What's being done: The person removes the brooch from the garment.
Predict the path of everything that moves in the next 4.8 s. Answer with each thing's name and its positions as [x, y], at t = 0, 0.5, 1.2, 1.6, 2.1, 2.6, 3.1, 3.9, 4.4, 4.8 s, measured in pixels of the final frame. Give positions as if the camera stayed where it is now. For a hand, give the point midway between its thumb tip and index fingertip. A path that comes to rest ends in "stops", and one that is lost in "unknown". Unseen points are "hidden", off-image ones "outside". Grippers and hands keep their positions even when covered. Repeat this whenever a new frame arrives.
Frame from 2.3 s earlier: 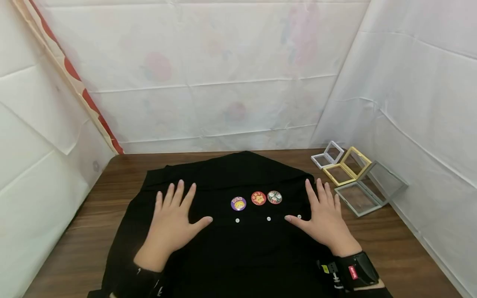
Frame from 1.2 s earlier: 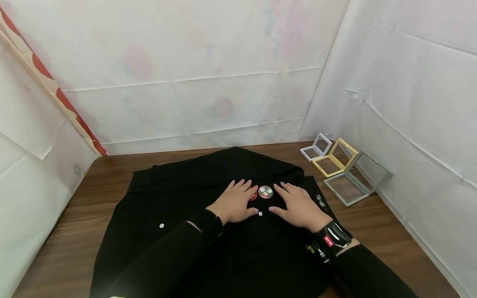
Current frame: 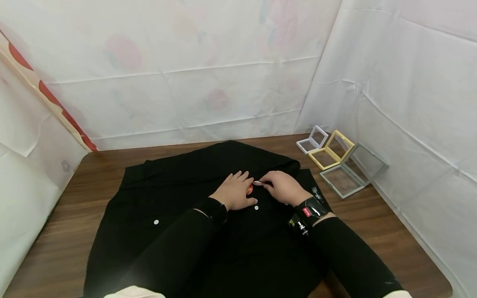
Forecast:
right hand: [256, 185] [255, 177] [255, 176] [254, 179] [253, 187] [250, 191] [255, 192] [258, 193] stops

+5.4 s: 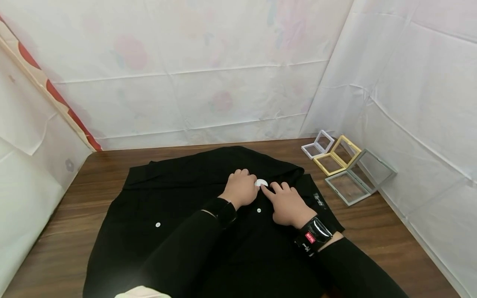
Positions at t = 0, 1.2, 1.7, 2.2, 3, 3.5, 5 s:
round red and silver patterned badge: [261, 184] [258, 180] [252, 181] [249, 179] [234, 188] [232, 189] [245, 197]
left hand: [251, 185] [247, 179] [242, 178] [240, 177] [223, 193] [221, 195] [235, 206]
right hand: [262, 198] [262, 197] [262, 198] [261, 200] [262, 199] [261, 197] [241, 200]

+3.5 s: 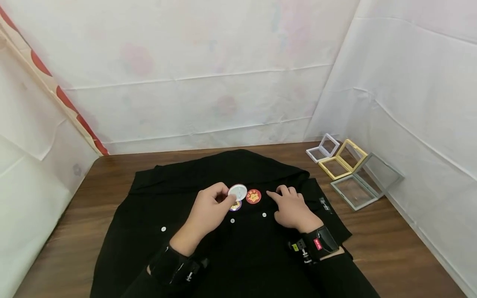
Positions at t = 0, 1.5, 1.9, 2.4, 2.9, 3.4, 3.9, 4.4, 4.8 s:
round red and silver patterned badge: [238, 193] [252, 201] [251, 202] [252, 205] [256, 210] [265, 217] [296, 227] [339, 206] [362, 192]
left hand: [226, 199] [241, 210] [241, 209] [241, 208] [245, 214] [250, 219] [251, 231] [251, 244] [249, 248]
right hand: [266, 201] [246, 204] [247, 206] [251, 207] [244, 209] [253, 219] [285, 230] [327, 207] [351, 193]

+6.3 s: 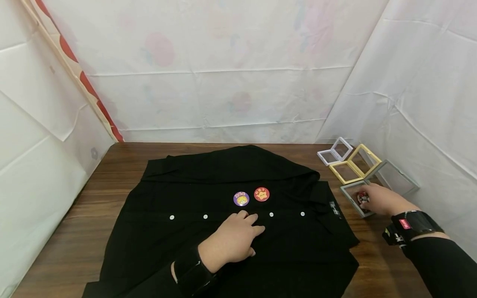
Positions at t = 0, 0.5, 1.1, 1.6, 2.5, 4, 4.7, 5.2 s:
left hand: [255, 245] [254, 245] [251, 219] [249, 198] stops
right hand: [356, 201] [355, 200] [305, 199] [262, 195] [256, 197] [254, 188] [253, 194] [254, 196]

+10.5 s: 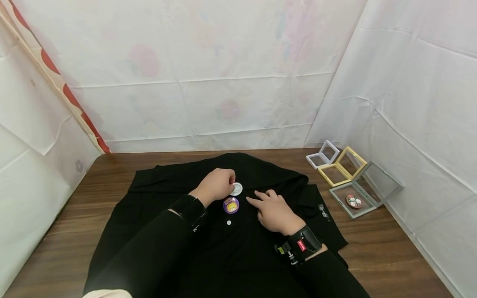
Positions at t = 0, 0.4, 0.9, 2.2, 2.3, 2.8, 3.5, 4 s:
round red badge with yellow star: [236, 190] [234, 187] [238, 188] [251, 199] [250, 199] [251, 199] [250, 198] [252, 202]
left hand: [225, 187] [222, 188] [226, 193] [238, 205] stops
right hand: [246, 205] [246, 206] [246, 205] [245, 198] [245, 198] [245, 198] [245, 198] [251, 196]

